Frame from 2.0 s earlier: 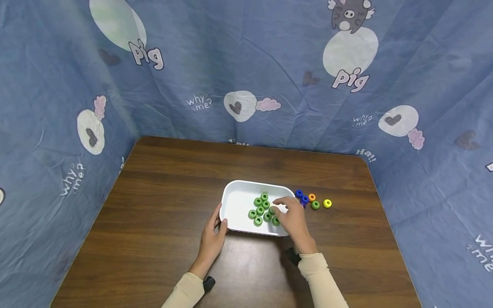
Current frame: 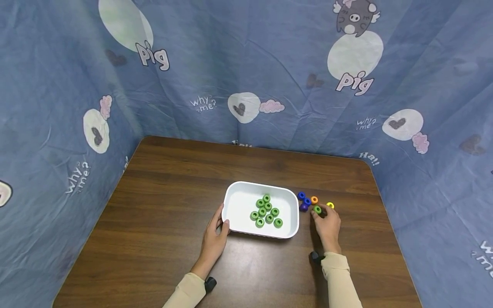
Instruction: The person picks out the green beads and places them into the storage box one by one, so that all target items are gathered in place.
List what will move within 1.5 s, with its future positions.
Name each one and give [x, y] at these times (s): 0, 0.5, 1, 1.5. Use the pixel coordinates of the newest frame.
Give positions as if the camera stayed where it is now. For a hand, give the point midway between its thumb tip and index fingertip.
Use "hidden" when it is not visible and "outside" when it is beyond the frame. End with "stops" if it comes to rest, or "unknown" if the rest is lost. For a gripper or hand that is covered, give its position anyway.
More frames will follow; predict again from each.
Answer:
green ring bead: [317, 210] [305, 197] [280, 202] [270, 210]
right hand: [308, 207] [295, 195] [271, 201] [261, 210]

